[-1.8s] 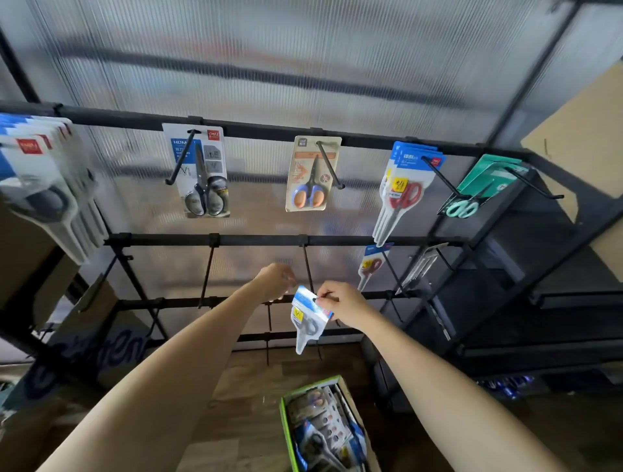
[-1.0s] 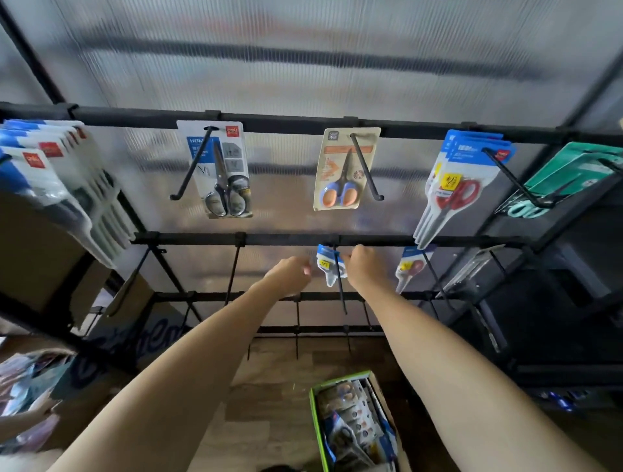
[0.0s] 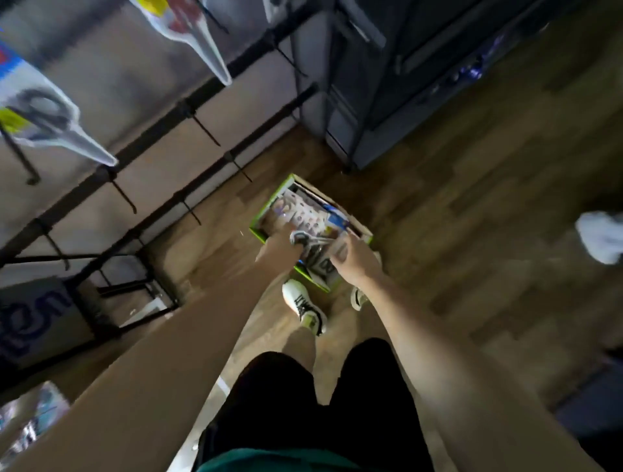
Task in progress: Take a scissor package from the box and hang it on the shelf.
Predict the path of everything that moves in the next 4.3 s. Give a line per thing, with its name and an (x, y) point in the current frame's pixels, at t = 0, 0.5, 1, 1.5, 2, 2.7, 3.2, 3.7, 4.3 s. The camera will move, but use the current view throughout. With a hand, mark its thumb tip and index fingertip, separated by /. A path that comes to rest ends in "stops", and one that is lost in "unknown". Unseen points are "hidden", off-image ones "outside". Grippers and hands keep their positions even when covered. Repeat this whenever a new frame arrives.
large grey scissors pack with blue and red labels: hidden hidden hidden hidden hidden (313, 226) (270, 186) (175, 159) (43, 238)
black scissors on white card: hidden (337, 253) (337, 253) (337, 253) (338, 251) (346, 238) (325, 199) (262, 174) (161, 196)
left hand: (300, 248)/(294, 234) (318, 256)/(316, 245) (310, 257)/(309, 252) (302, 264)/(302, 257) (302, 261)/(306, 256) (304, 224)/(299, 221) (261, 171)/(255, 163) (137, 123)/(126, 110) outside
right hand: (330, 255)/(343, 239) (336, 264)/(345, 255) (337, 261)/(337, 253) (337, 260)/(332, 256) (347, 259)/(344, 260) (352, 229)/(343, 230) (341, 193)/(342, 198) (277, 183)/(242, 138) (91, 134)/(100, 149)

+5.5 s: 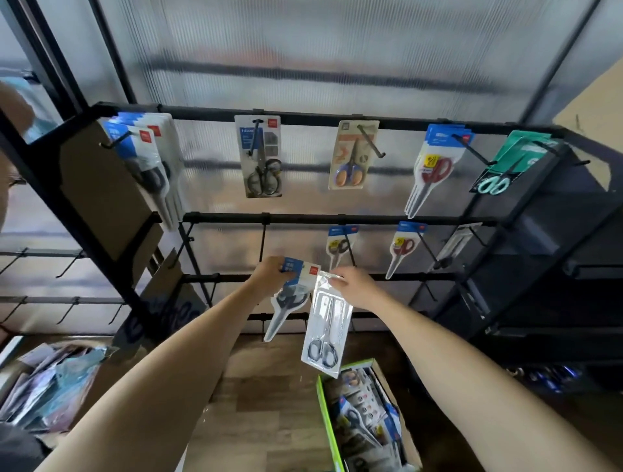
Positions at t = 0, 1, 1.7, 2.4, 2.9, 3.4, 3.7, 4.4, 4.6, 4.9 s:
large grey scissors pack with blue and red labels: (290, 296) (314, 294) (417, 248) (388, 275) (308, 241) (250, 223) (220, 199) (110, 192) (115, 187) (125, 195)
black scissors on white card: (327, 326) (348, 333) (438, 302) (429, 306) (357, 264) (309, 256) (288, 251) (211, 255) stops
left hand: (291, 274)/(290, 266) (317, 273)/(317, 267) (414, 221)/(413, 216) (379, 251)/(379, 247) (296, 214)/(293, 204) (238, 182)/(238, 177) (209, 173)/(211, 167) (89, 142)/(81, 144) (102, 140)/(92, 140) (107, 147)/(105, 148)
right hand: (327, 279)/(326, 275) (347, 287)/(348, 292) (443, 256)/(447, 264) (427, 265)/(431, 272) (343, 217)/(349, 223) (296, 205)/(298, 206) (272, 198)/(275, 204) (184, 201)/(190, 204) (179, 200)/(185, 205) (184, 201)/(192, 211)

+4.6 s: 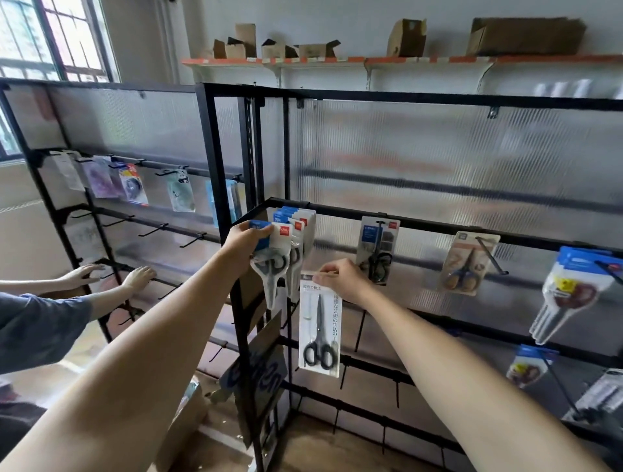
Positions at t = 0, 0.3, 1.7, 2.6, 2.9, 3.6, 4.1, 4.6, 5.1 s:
large grey scissors pack with blue and red labels: (272, 260) (275, 267) (288, 251) stops
black scissors on white card: (319, 325) (321, 327) (359, 398) (347, 384) (354, 377) (338, 390) (353, 365) (359, 332) (368, 329)
left hand: (274, 227)/(268, 227) (274, 232)/(273, 232) (319, 345)/(318, 347) (335, 342)/(340, 344) (338, 347)/(341, 346) (343, 339)/(344, 338) (345, 336)/(346, 334) (353, 305)/(354, 307) (343, 367)/(342, 368)
right hand: (310, 277)/(313, 282) (313, 279)/(316, 287) (353, 357)/(361, 364) (347, 357)/(354, 362) (352, 360)/(357, 360) (382, 321)/(382, 332) (375, 324)/(377, 334) (389, 328)/(392, 330) (394, 387)/(400, 396)

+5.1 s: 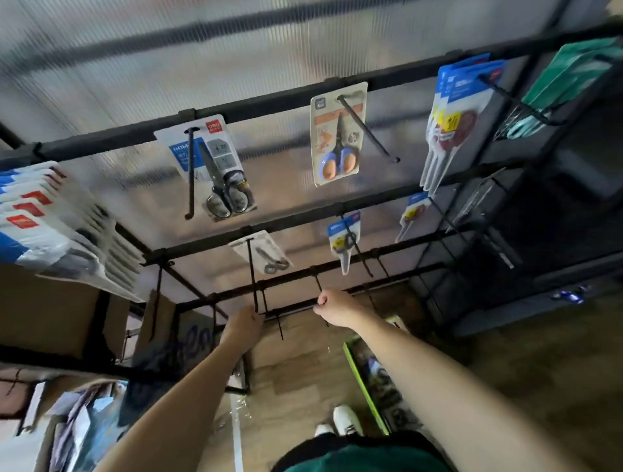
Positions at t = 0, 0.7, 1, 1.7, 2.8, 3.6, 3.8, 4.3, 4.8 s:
small grey scissors pack with blue top and yellow sticker: (387, 377) (387, 377) (387, 377) (387, 377) (389, 389) (395, 386) (398, 387) (399, 375) (428, 337)
black scissors on white card: hidden (405, 416) (405, 416) (405, 416) (405, 416) (423, 409) (419, 395) (431, 376) (449, 341)
left hand: (257, 315)/(257, 314) (394, 370)/(391, 371) (429, 366)/(415, 372) (406, 383)/(403, 378) (385, 392)/(384, 388) (398, 385)/(389, 384) (398, 387)/(390, 385) (401, 367)/(397, 366) (429, 338)/(424, 322)
right hand: (315, 307)/(324, 312) (433, 396)/(436, 400) (465, 395)/(469, 387) (429, 414)/(432, 411) (412, 421)/(411, 423) (430, 409)/(426, 388) (432, 397)/(430, 389) (446, 374)/(449, 373) (468, 330)/(466, 322)

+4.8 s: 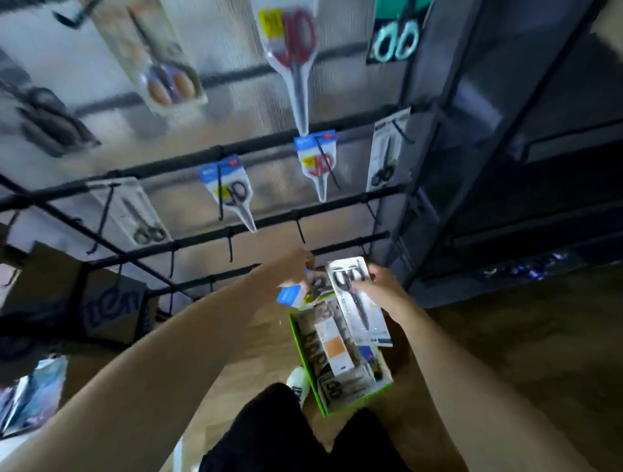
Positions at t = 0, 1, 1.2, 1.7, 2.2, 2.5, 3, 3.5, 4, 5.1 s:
small grey scissors pack with blue top and yellow sticker: (306, 290) (176, 242) (159, 245) (103, 237) (91, 245) (78, 250) (95, 255) (100, 250) (107, 248) (141, 272)
black scissors on white card: (358, 302) (277, 249) (264, 241) (214, 234) (217, 214) (223, 218) (199, 207) (196, 248) (224, 231) (256, 281)
left hand: (306, 292)/(308, 275) (179, 215)/(172, 214) (156, 202)/(158, 206) (93, 196)/(114, 194) (75, 213)/(109, 223) (59, 203)/(98, 211) (82, 220)/(104, 192) (91, 212)/(120, 189) (99, 212)/(114, 205) (140, 239)/(156, 234)
right hand: (350, 284)/(356, 277) (230, 209)/(235, 213) (207, 198)/(219, 204) (182, 192)/(182, 187) (200, 167)/(202, 176) (237, 196)/(229, 196) (211, 229)/(206, 212) (154, 271)/(168, 259) (186, 256)/(188, 233) (219, 263)/(229, 274)

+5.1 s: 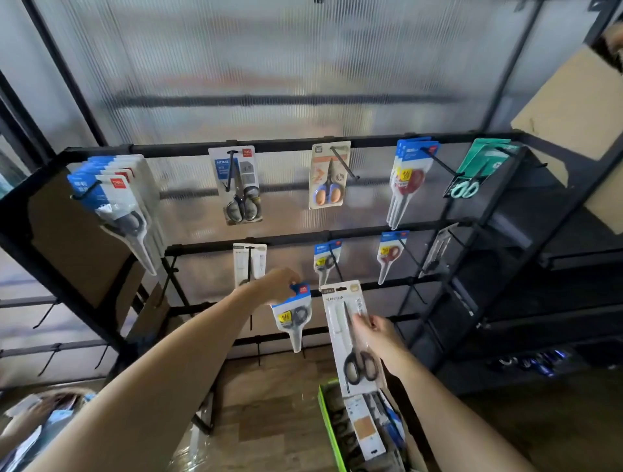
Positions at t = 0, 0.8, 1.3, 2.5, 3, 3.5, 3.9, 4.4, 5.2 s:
small grey scissors pack with blue top and yellow sticker: (293, 315) (332, 306) (335, 299) (327, 265) (332, 267) (327, 260) stops
black scissors on white card: (350, 338) (396, 322) (416, 318) (379, 299) (400, 310) (433, 330) (464, 332) (490, 324) (473, 282)
left hand: (292, 290)/(297, 289) (335, 284)/(340, 278) (342, 280)/(347, 278) (327, 240)/(331, 243) (349, 246)/(352, 249) (391, 283)/(387, 276) (411, 289)/(405, 278) (442, 283)/(436, 275) (452, 263)/(443, 260)
right hand: (353, 315)/(353, 325) (399, 306)/(396, 310) (418, 301)/(416, 308) (382, 291)/(380, 293) (403, 302)/(399, 297) (436, 321)/(434, 322) (467, 322)/(466, 324) (499, 312)/(491, 310) (474, 269)/(472, 272)

